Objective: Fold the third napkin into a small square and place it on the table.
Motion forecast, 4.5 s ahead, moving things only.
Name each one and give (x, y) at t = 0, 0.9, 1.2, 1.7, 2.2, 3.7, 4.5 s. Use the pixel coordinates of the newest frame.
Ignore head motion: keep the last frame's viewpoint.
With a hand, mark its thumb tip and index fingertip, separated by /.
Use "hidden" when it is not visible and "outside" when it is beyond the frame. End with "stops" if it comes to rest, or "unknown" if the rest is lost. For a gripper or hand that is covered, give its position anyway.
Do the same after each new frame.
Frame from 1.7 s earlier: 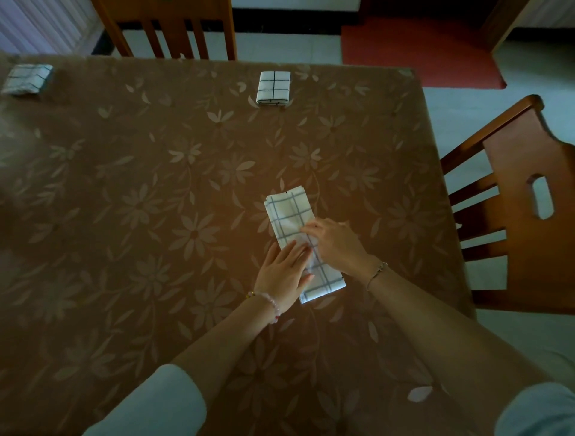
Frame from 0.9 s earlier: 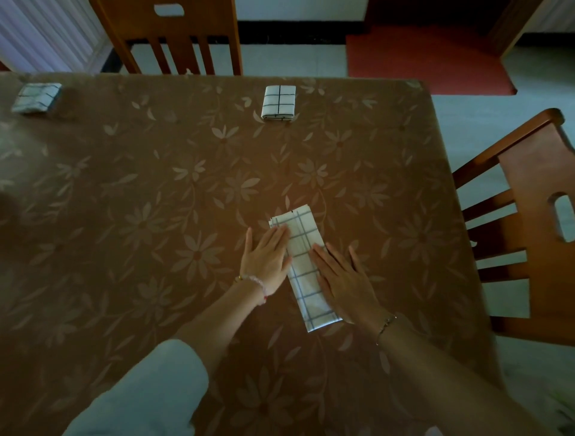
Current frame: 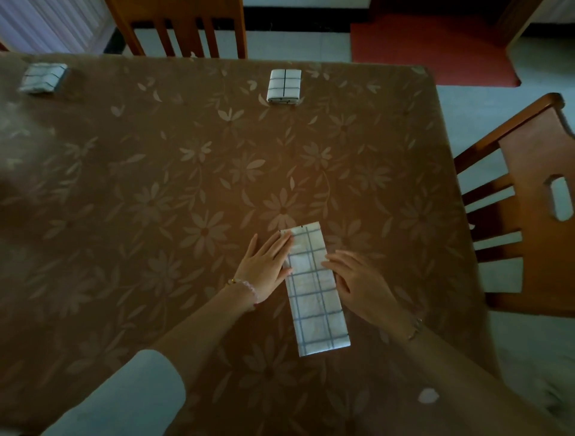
white napkin with blue-grey checks: (314, 286) (308, 343) (310, 340) (308, 335) (305, 317) (307, 304) (314, 305)
left hand: (292, 267)/(292, 235) (288, 428)/(296, 374) (288, 420)/(297, 382) (290, 389)/(295, 366) (286, 358)/(285, 343) (279, 295)/(271, 272) (306, 311)/(303, 279)
right hand: (336, 277)/(323, 261) (340, 356)/(321, 328) (350, 383)/(324, 354) (341, 387)/(323, 352) (339, 353)/(334, 341) (336, 309)/(329, 289) (325, 306)/(329, 276)

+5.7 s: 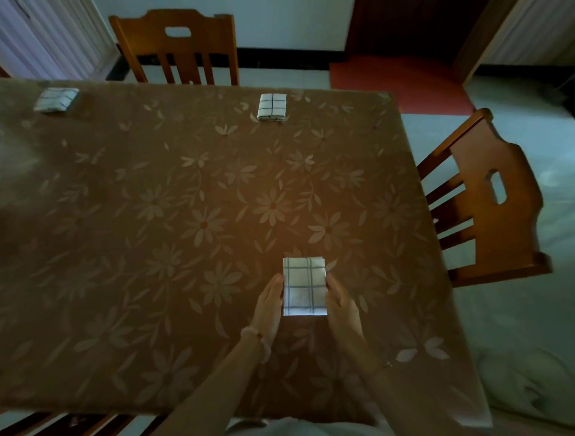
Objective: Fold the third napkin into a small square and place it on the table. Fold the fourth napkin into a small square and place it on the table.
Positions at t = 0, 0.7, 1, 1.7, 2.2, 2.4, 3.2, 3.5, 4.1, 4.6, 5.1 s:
white napkin with blue-grey checks: (305, 286) (299, 313) (293, 295) (188, 296) outside outside outside outside outside outside outside
right hand: (330, 289)/(324, 273) (324, 316)/(316, 300) (309, 299)/(302, 300) (217, 289)/(206, 273) outside outside outside outside outside outside outside

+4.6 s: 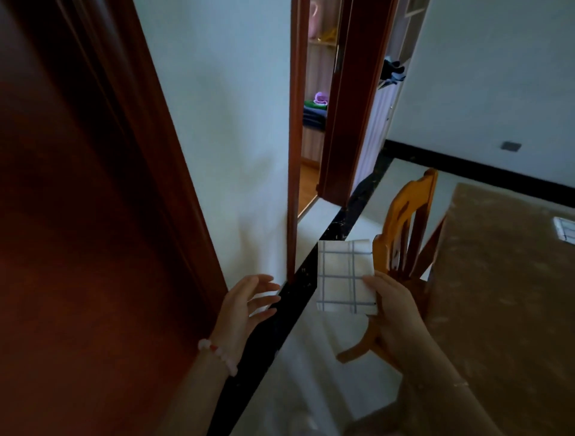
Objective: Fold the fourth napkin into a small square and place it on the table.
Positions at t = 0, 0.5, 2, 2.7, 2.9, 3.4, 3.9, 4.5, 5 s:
white napkin with blue-grey checks: (347, 277) (353, 182) (450, 141) (490, 120) (515, 118) outside outside outside outside
left hand: (258, 278)/(275, 280) (285, 172)/(300, 179) (419, 118)/(425, 123) (466, 99)/(468, 101) (491, 101)/(493, 103) outside outside outside outside
right hand: (361, 278)/(351, 277) (365, 183)/(361, 181) (457, 142)/(453, 143) (495, 120)/(494, 122) (520, 122)/(516, 118) outside outside outside outside

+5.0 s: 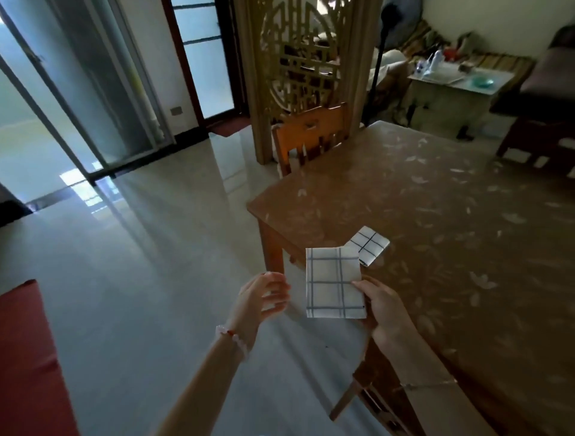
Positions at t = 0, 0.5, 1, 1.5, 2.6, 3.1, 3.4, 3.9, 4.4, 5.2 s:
white napkin with blue-grey checks: (335, 282) (360, 262) (367, 244) (370, 252) (366, 249) (366, 246) (365, 245) (367, 244) stops
left hand: (272, 274)/(287, 281) (337, 236)/(340, 238) (334, 222)/(339, 223) (337, 224)/(342, 225) (355, 223)/(360, 234) (352, 222)/(355, 231) (350, 224)/(351, 236) (346, 239)/(352, 255) (373, 202)/(378, 206) (461, 228)/(452, 232)
right hand: (350, 282)/(344, 278) (371, 258)/(366, 257) (373, 241)/(370, 238) (384, 246)/(387, 248) (374, 251)/(381, 248) (373, 249)/(376, 241) (377, 243)/(377, 235) (381, 219)/(380, 219) (407, 215)/(399, 212) (461, 294)/(451, 279)

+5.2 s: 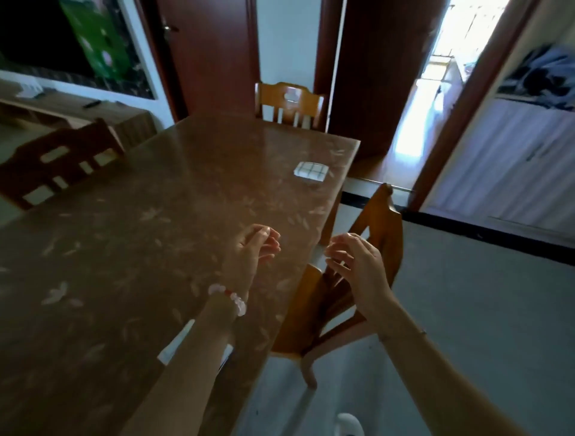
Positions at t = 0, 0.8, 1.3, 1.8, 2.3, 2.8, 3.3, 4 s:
white napkin with black grid: (311, 171) (311, 171) (311, 171) (311, 171) (311, 171) (312, 172) (311, 167) (322, 160)
left hand: (265, 229)/(277, 235) (446, 171)/(457, 175) (398, 144)/(407, 146) (337, 143)/(345, 141) (317, 168)/(317, 164) (319, 173)/(310, 178) (318, 168)/(315, 169) (332, 161)/(324, 163)
right hand: (339, 235)/(329, 240) (507, 187)/(496, 188) (442, 151)/(435, 153) (364, 138)/(361, 139) (323, 152)/(320, 153) (320, 161)/(314, 165) (318, 157)/(313, 160) (329, 149)/(325, 151)

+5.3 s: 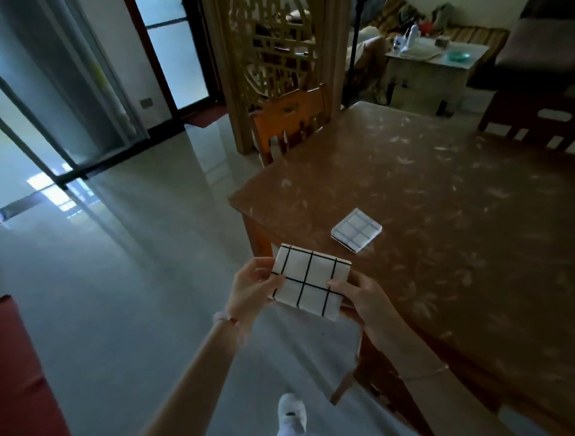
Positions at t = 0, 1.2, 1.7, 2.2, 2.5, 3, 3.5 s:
white napkin with black grid: (310, 281) (358, 226) stops
left hand: (283, 278)/(281, 265) (356, 199)/(363, 200) unknown
right hand: (327, 280)/(325, 271) (376, 244)/(369, 243) (368, 233)/(369, 228) (368, 237)/(367, 230) (365, 233)/(369, 230) (356, 246)/(346, 252) (356, 240)/(350, 246)

